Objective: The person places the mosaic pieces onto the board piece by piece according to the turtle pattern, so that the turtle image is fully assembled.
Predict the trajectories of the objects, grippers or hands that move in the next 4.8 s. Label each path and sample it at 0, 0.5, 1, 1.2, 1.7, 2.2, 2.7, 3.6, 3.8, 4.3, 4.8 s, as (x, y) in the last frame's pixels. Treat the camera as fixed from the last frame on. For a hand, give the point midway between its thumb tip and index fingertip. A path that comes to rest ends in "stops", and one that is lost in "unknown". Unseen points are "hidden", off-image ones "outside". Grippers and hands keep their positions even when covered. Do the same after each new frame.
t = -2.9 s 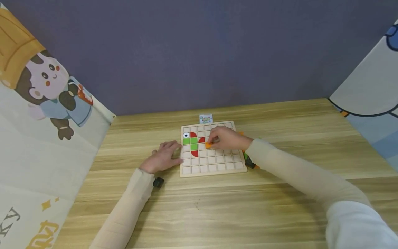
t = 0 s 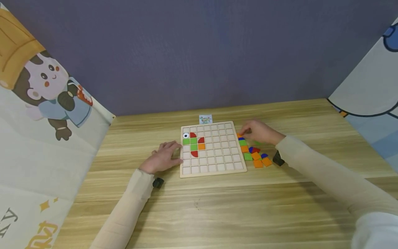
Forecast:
orange square tile: (240, 136) (241, 135) (240, 134) (237, 135) (233, 137) (226, 141) (214, 142) (211, 132) (210, 132) stops
right hand: (243, 137) (246, 137) (243, 136) (240, 137) (236, 139) (229, 143) (217, 143) (214, 133) (214, 132) (220, 124) (238, 119)

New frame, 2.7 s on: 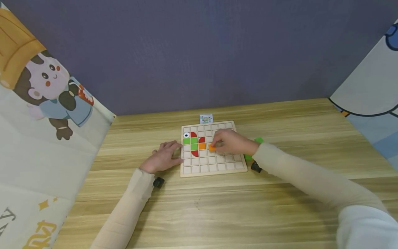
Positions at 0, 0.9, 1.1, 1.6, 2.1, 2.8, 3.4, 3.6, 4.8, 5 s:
orange square tile: (212, 149) (208, 140) stops
green square tile: (259, 140) (259, 140) (259, 140) (259, 140) (259, 140) (259, 140) (263, 119) (263, 119) (245, 119) (240, 120)
right hand: (215, 150) (213, 138) (213, 138) (219, 130) (238, 126) (259, 127) (264, 126) (263, 126) (245, 125) (240, 126)

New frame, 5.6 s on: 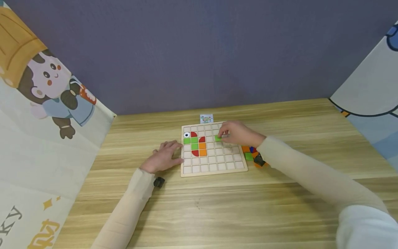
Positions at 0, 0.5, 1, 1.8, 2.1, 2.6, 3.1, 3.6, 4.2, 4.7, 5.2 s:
green square tile: (218, 138) (209, 140) (209, 139) (212, 133) stops
orange square tile: (246, 149) (246, 149) (246, 149) (246, 149) (246, 149) (249, 139) (249, 138) (242, 137) (226, 136) (213, 139) (213, 139)
right hand: (221, 141) (213, 141) (212, 140) (232, 131) (248, 138) (253, 141) (251, 140) (243, 139) (228, 140) (215, 142) (215, 143)

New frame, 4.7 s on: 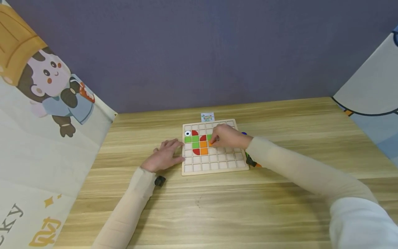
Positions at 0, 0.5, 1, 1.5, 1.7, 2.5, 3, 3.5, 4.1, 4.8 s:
green square tile: (245, 139) (245, 139) (245, 139) (245, 139) (245, 139) (245, 139) (245, 138) (244, 139) (219, 150) (212, 150)
right hand: (213, 146) (213, 147) (221, 142) (242, 143) (252, 146) (252, 143) (249, 141) (248, 141) (223, 153) (216, 154)

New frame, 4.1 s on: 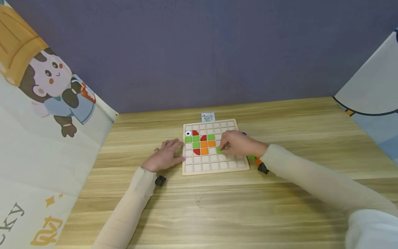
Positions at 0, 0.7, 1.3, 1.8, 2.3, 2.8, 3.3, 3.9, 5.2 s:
green square tile: (220, 150) (212, 150) stops
orange square tile: (259, 155) (259, 155) (259, 155) (258, 157) (258, 159) (241, 150) (223, 142) (217, 139) (217, 140)
right hand: (223, 153) (216, 154) (242, 149) (255, 159) (262, 163) (245, 152) (226, 144) (220, 142) (252, 154)

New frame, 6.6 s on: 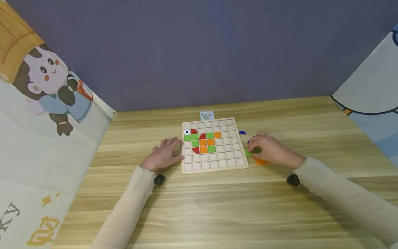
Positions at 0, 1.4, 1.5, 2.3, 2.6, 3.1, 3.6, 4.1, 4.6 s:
green square tile: (248, 152) (217, 143) stops
orange square tile: (260, 162) (260, 162) (260, 162) (260, 162) (259, 164) (257, 167) (249, 157) (226, 150) (219, 150)
right hand: (252, 156) (220, 145) (221, 145) (259, 156) (263, 167) (262, 172) (252, 161) (228, 153) (222, 153)

